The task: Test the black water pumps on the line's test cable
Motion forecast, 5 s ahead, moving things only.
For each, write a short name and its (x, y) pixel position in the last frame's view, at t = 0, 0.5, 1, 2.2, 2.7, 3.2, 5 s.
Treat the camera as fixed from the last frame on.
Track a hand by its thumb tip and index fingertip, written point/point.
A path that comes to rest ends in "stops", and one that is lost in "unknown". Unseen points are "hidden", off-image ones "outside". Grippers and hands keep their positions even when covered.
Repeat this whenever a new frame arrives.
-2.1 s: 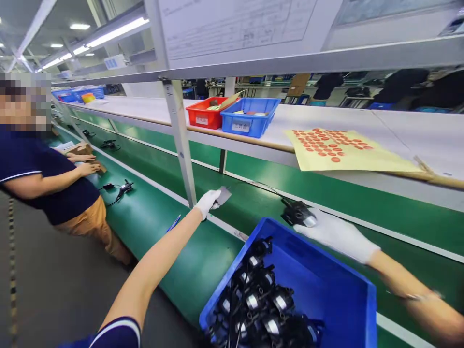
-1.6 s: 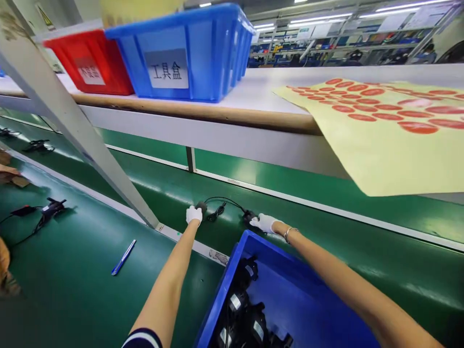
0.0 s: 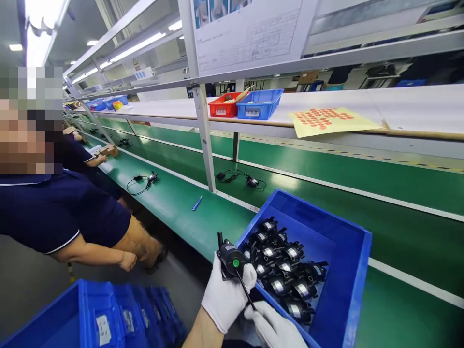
black water pump with cable: (232, 259) (229, 323) (238, 332) (233, 335) hidden (402, 225) (299, 192)
left hand: (221, 252)/(237, 255) (203, 305)/(231, 296) outside/(203, 284) (195, 334)/(226, 307) (249, 341)/outside (205, 231)/(210, 250) (259, 220)/(257, 220)

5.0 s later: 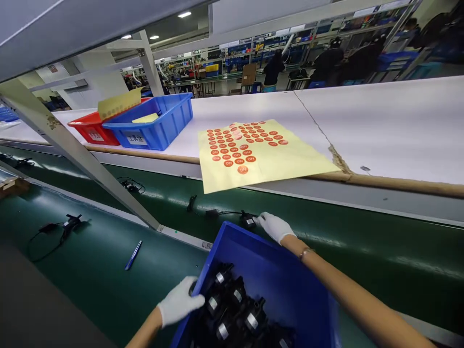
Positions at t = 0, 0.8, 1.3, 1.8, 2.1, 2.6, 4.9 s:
black water pump with cable: (249, 221) (141, 192) stops
left hand: (201, 290)/(201, 283) (150, 336)/(180, 313) unknown
right hand: (257, 227)/(260, 224) outside/(183, 335) unknown

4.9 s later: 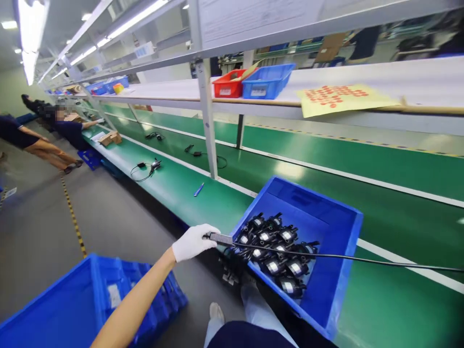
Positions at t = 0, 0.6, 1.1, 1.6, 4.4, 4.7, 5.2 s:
black water pump with cable: (348, 258) (326, 187) (198, 156) stops
black water pump with cable: hidden hidden (286, 211) (274, 202) (208, 298) (220, 313) (224, 302)

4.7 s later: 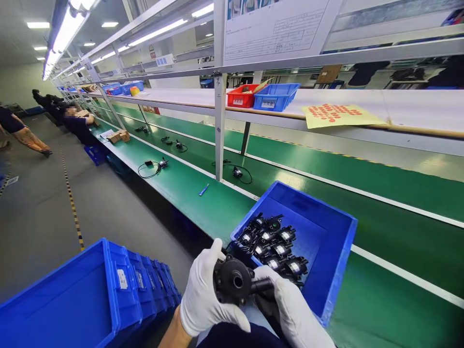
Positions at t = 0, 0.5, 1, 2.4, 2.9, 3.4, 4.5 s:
black water pump with cable: (234, 280) (235, 273) (228, 265) (325, 255) (317, 286) (347, 133) (248, 178)
left hand: (249, 332)/(216, 240) (252, 317)/(216, 236) (193, 255)/(214, 247) (223, 258)/(242, 294) (217, 291)/(236, 292) (254, 165)/(258, 162) (266, 194)/(270, 195)
right hand: (266, 277)/(244, 293) (265, 265)/(250, 290) (243, 242)/(254, 275) unknown

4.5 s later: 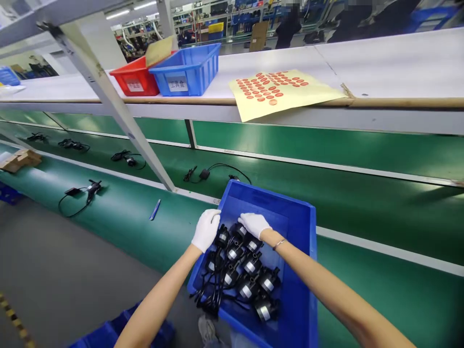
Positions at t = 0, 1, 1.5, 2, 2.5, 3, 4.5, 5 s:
black water pump with cable: (239, 231) hidden hidden hidden hidden hidden hidden outside
left hand: (217, 216)/(222, 213) outside outside unknown
right hand: (238, 223)/(242, 221) outside unknown

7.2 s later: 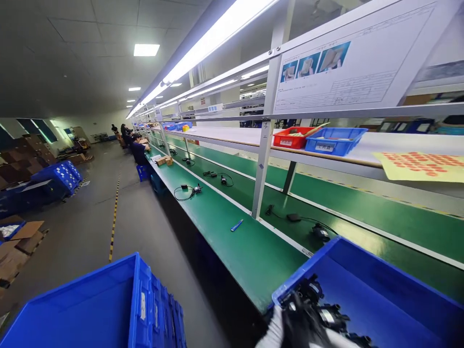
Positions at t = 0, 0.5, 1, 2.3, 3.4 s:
black water pump with cable: (299, 324) (260, 314) outside outside outside
left hand: (273, 300)/(316, 330) (251, 294)/(278, 318) outside/(276, 308) outside/(257, 291) (234, 319)/(262, 310)

